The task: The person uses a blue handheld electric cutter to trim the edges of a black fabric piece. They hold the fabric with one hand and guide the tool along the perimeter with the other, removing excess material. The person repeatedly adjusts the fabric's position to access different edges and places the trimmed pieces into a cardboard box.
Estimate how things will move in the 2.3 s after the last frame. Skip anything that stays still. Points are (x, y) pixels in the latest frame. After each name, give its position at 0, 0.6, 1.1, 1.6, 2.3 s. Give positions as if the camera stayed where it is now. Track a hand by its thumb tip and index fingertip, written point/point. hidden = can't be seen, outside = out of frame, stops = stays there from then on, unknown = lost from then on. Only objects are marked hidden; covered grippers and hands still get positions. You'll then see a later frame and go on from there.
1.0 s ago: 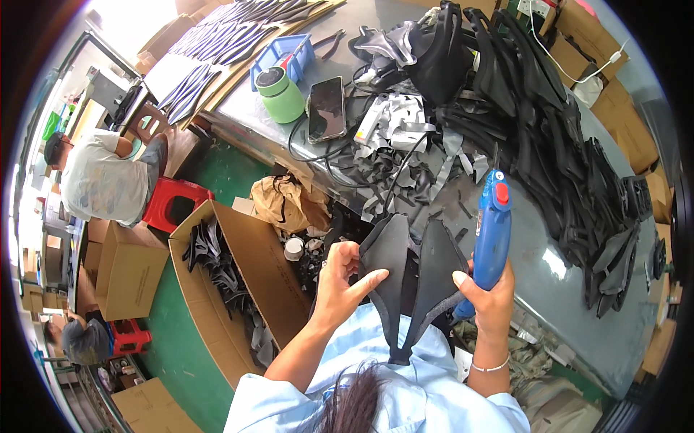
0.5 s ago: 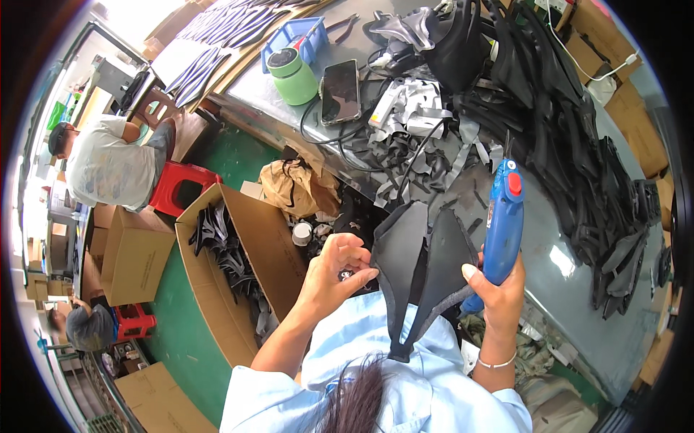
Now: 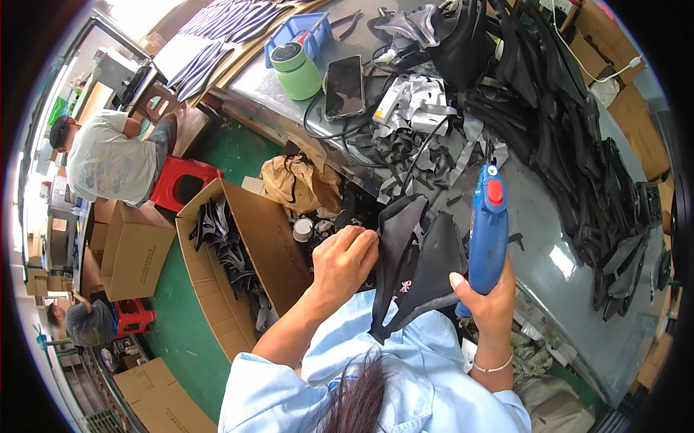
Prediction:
blue handheld electric cutter: (487, 236) (483, 236) (503, 229) (448, 255) (394, 288)
black V-shaped fabric piece: (419, 260) (408, 263) (400, 266) (368, 238) (365, 220)
left hand: (368, 242)/(370, 235) (366, 244)/(369, 229) (342, 244)/(364, 241) (313, 229)/(342, 215) (341, 285)/(325, 235)
right hand: (456, 276)/(475, 248) (451, 276)/(471, 255) (457, 261)/(486, 240) (425, 299)/(453, 274) (389, 332)/(416, 302)

